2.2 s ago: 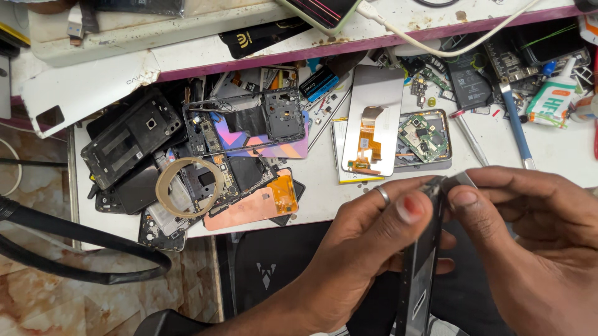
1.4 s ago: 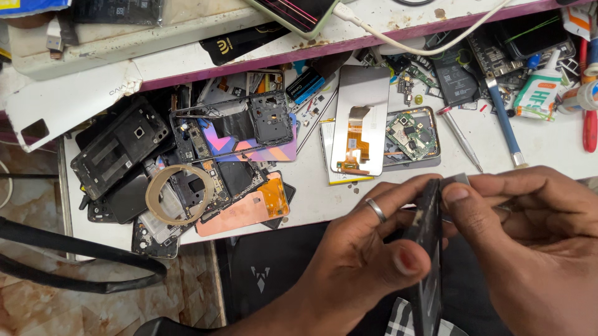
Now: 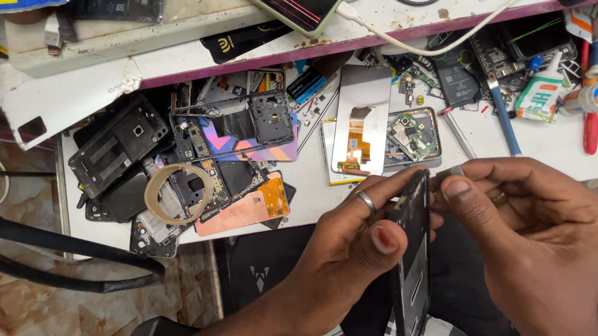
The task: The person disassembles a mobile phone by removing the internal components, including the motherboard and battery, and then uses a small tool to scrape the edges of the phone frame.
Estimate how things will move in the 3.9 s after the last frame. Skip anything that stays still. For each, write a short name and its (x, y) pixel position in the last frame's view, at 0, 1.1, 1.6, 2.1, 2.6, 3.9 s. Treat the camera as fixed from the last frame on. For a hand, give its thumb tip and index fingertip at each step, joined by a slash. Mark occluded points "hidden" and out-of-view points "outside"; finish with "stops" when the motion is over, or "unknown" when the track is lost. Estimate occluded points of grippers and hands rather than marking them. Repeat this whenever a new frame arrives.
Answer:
black and silver phone frame: (412, 257) (409, 249) (371, 245) (356, 246) (340, 240) (299, 201)
small metal scraper blade: (448, 175) (433, 190) (398, 207) (382, 212) (365, 224) (350, 232)
left hand: (382, 227)/(423, 176) (402, 251)/(418, 175) (332, 175)/(384, 162) (324, 180)/(373, 167) (290, 169)/(361, 177) (225, 130)/(293, 138)
right hand: (460, 184)/(464, 173) (437, 201)/(443, 192) (404, 214)/(408, 205) (390, 221)/(397, 209) (371, 229)/(377, 222) (361, 241)/(357, 224)

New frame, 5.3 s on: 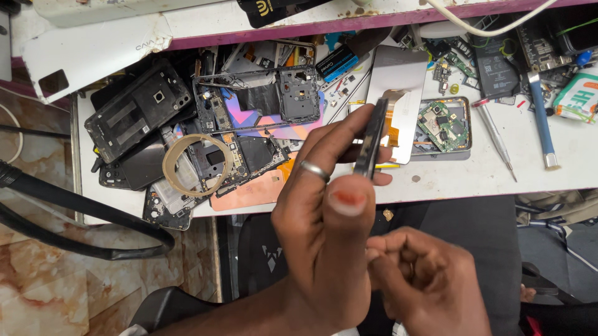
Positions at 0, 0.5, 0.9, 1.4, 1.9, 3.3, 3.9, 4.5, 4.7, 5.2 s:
black and silver phone frame: (368, 159) (362, 169) (355, 169) (356, 175) (334, 181) (372, 222) (382, 228) (380, 227) (393, 230) (408, 238)
small metal scraper blade: hidden (365, 252) (367, 249) (370, 244) (414, 205) (411, 324) (372, 331) (377, 320) (369, 325) (375, 312)
left hand: (346, 193)/(359, 122) (318, 177)/(360, 124) (309, 174)/(352, 116) (311, 176)/(350, 113) (243, 117)/(344, 120) (297, 108)/(399, 135) (321, 123)/(408, 158) (312, 130)/(406, 156) (332, 132)/(403, 134) (357, 147)/(426, 157)
right hand: (373, 252)/(373, 251) (374, 248)/(373, 246) (370, 262)/(370, 262) (375, 249)/(371, 245) (434, 208)/(418, 202) (443, 330)/(424, 315) outside/(397, 324) outside/(383, 313) outside/(388, 321) (390, 335)/(383, 305)

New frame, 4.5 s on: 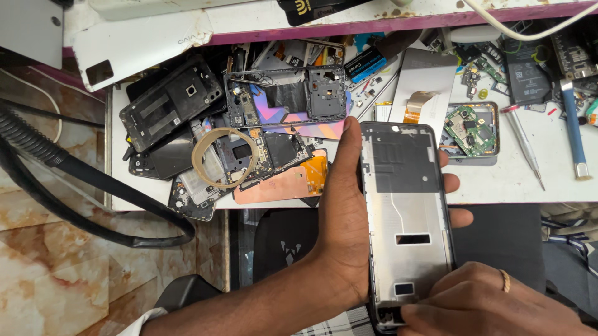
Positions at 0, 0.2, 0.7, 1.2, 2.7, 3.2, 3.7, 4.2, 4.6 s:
black and silver phone frame: (405, 224) (418, 228) (434, 237) (451, 249) (447, 260) (445, 261) (447, 263) (444, 284) (463, 295)
small metal scraper blade: (396, 316) (387, 321) (395, 308) (421, 277) (411, 327) (402, 329) (416, 289) (443, 241) (480, 226)
left hand: (342, 126)/(435, 156) (362, 128)/(432, 134) (386, 144)/(456, 158) (404, 177)/(473, 182) (398, 185)/(470, 198) (399, 181)/(471, 195) (407, 185)/(472, 203) (413, 193)/(482, 209) (430, 206)/(480, 214)
right hand: outside/(402, 310) outside/(406, 318) (410, 332)/(404, 301) (427, 280)/(439, 260) outside/(426, 312) (437, 324)/(425, 303) (432, 310)/(429, 278) (455, 249)/(456, 239) (491, 233)/(493, 219)

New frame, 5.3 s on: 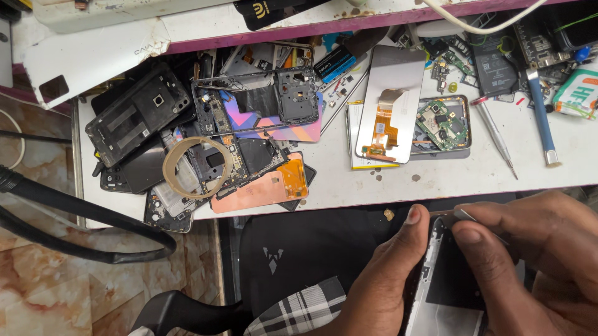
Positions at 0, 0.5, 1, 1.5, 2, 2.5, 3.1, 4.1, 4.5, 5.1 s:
black and silver phone frame: (447, 299) (457, 253) (449, 285) (451, 292) (448, 295) (439, 296) (440, 297) (432, 286) (435, 246) (405, 242)
small metal scraper blade: (462, 217) (411, 282) (548, 210) (476, 226) (468, 231) (445, 240) (447, 242) (422, 271) (417, 248) (375, 272)
left hand: (406, 207)/(466, 207) (416, 222)/(485, 244) (404, 180)/(503, 223) (412, 193)/(476, 203) (418, 200)/(476, 211) (410, 201)/(456, 204) (406, 199)/(484, 213) (398, 201)/(481, 220) (392, 194)/(467, 211) (357, 163)/(434, 164)
right hand: (463, 225)/(470, 212) (423, 305)/(428, 277) (532, 221)/(542, 210) (480, 247)/(493, 214) (472, 248)/(482, 215) (457, 264)/(461, 227) (462, 253)/(469, 225) (445, 277)/(445, 260) (440, 254)/(445, 238) (400, 291)/(395, 277)

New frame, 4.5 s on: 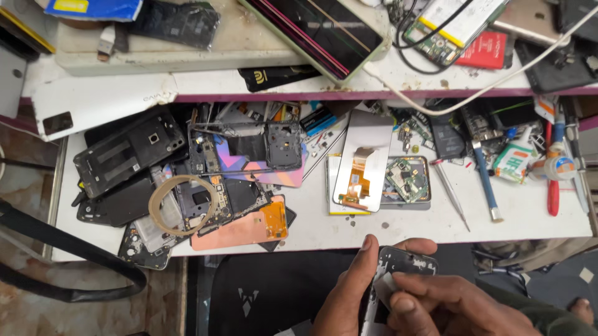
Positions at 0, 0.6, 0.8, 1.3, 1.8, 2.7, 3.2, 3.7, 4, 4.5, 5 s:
black and silver phone frame: (397, 285) (372, 281) (364, 272) (350, 265) (351, 274) (349, 274) (352, 271) (353, 275) (375, 286) (352, 279) (347, 271)
small metal scraper blade: (386, 288) (351, 317) (345, 323) outside hidden hidden hidden hidden outside (376, 279) hidden
left hand: (360, 237)/(422, 252) (329, 210)/(394, 210) (318, 203)/(378, 201) (304, 185)/(357, 184) (316, 188)/(366, 198) (323, 183)/(370, 201) (317, 189)/(367, 198) (308, 193)/(361, 194) (337, 207)/(394, 216) (328, 193)/(375, 207) (325, 190)/(376, 199)
right hand: (406, 294)/(410, 278) (375, 335)/(371, 321) outside/(368, 327) (353, 333)/(350, 326) outside outside outside outside/(342, 329) outside/(348, 320) (370, 287)/(363, 258) (391, 269)/(379, 258)

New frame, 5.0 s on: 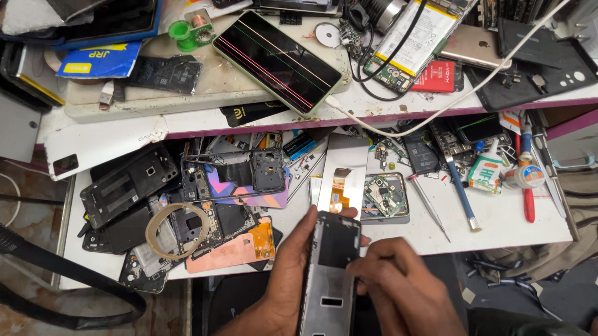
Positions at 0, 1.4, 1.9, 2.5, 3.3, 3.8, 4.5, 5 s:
black and silver phone frame: (331, 283) (368, 312) (359, 311) (352, 297) (391, 316) (382, 308) (352, 296) (348, 300)
small metal scraper blade: hidden (382, 256) (372, 267) hidden hidden (475, 206) hidden hidden
left hand: (308, 207)/(356, 215) (365, 253)/(395, 249) (355, 246)/(390, 252) (341, 224)/(381, 236) (331, 238)/(417, 271) (341, 237)/(400, 262) (320, 222)/(364, 238) (321, 218)/(364, 237)
right hand: (370, 279)/(358, 268) (382, 271)/(390, 256) (370, 289)/(377, 269) (346, 330)/(350, 333) (482, 208)/(461, 193) (476, 224)/(477, 209) outside/(349, 319) (393, 280)/(384, 273)

